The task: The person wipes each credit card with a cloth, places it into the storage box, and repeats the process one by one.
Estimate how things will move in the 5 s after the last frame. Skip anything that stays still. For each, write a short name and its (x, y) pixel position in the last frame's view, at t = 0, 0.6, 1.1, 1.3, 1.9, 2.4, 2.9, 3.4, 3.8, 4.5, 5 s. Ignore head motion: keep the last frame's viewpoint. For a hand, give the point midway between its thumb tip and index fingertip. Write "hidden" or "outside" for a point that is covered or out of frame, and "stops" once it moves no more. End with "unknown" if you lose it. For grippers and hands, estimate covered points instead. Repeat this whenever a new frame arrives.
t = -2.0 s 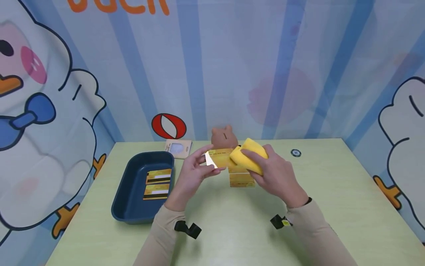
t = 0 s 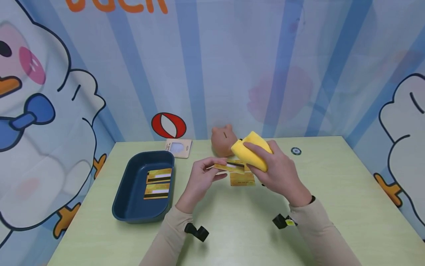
yellow cloth: (252, 151) (250, 152) (243, 156) (238, 160) (232, 167) (233, 165) (238, 161) (243, 158) (247, 156) (252, 151) (253, 151)
gold credit card: (229, 166) (231, 165) (229, 167) (227, 172) hidden hidden (217, 161) stops
left hand: (223, 162) (227, 163) (226, 160) (226, 160) (227, 162) (226, 160) (221, 157) (217, 154) (217, 154) (216, 155) (213, 155)
right hand: (244, 155) (243, 156) (236, 160) (232, 164) (225, 170) (227, 169) (232, 166) (238, 162) (241, 160) (245, 155) (245, 154)

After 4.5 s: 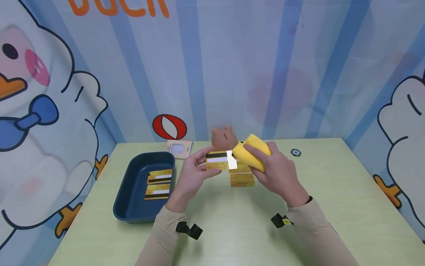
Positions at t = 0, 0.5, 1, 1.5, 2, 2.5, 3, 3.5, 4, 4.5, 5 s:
gold credit card: (221, 160) (218, 161) (197, 159) (165, 160) (153, 179) (153, 192) (153, 203) (151, 206) stops
left hand: (216, 156) (213, 156) (194, 156) (165, 157) (154, 173) (153, 186) (155, 196) (156, 196) (157, 196) (160, 188) (191, 170)

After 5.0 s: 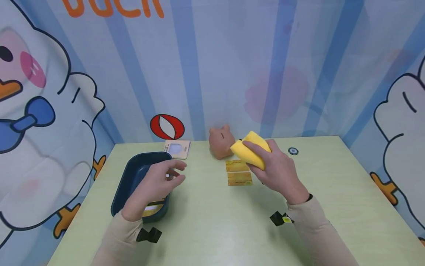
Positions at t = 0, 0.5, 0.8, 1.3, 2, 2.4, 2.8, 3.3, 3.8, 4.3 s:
left hand: (188, 169) (217, 176) (226, 177) (232, 174) (230, 178) (231, 178) (231, 181) (231, 180) (229, 177) (227, 168)

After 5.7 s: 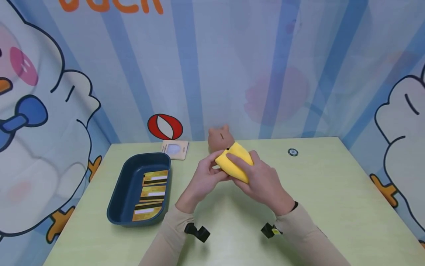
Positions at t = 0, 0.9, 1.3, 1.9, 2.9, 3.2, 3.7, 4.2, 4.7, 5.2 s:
yellow cloth: (234, 162) (238, 161) (243, 158) (248, 154) (255, 150) (256, 150) (256, 150) (256, 150) (254, 151) (251, 152)
gold credit card: hidden (218, 159) (221, 159) (223, 158) (224, 160) (225, 161) (225, 164) (226, 166) (229, 163) (229, 162)
left hand: (229, 158) (222, 155) (217, 153) (217, 152) (216, 153) (219, 156) (219, 159) (219, 161) (224, 160) (224, 159)
right hand: (228, 166) (232, 164) (238, 161) (243, 158) (249, 153) (250, 153) (249, 153) (249, 153) (248, 154) (245, 155)

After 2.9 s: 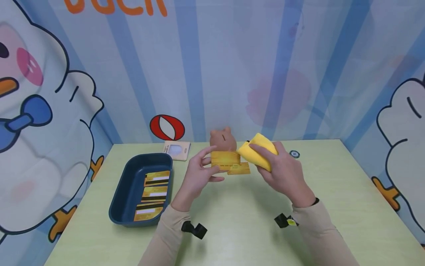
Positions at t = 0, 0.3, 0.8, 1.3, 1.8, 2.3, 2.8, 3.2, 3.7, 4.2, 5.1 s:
yellow cloth: (257, 151) (258, 151) (258, 152) (257, 151) (256, 152) (253, 153) (238, 161) (234, 165) (233, 165) (233, 166) (240, 161)
left hand: (217, 154) (220, 157) (221, 160) (221, 162) (225, 161) (226, 160) (231, 161) (233, 162) (233, 162) (232, 161) (224, 156)
right hand: (251, 154) (251, 154) (251, 154) (251, 154) (249, 155) (246, 157) (234, 165) (228, 169) (226, 169) (229, 168) (237, 165)

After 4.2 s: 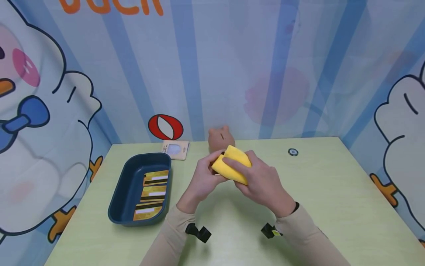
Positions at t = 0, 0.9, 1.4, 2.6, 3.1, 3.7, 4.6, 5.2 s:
yellow cloth: (232, 165) (239, 160) (244, 157) (256, 150) stops
gold credit card: hidden (217, 160) (220, 159) (215, 158) (193, 155) (161, 155) (146, 179) (154, 188)
left hand: (230, 160) (222, 155) (220, 155) (211, 155) (191, 153) (162, 152) (148, 171) (157, 179)
right hand: (228, 167) (235, 164) (239, 161) (249, 152) stops

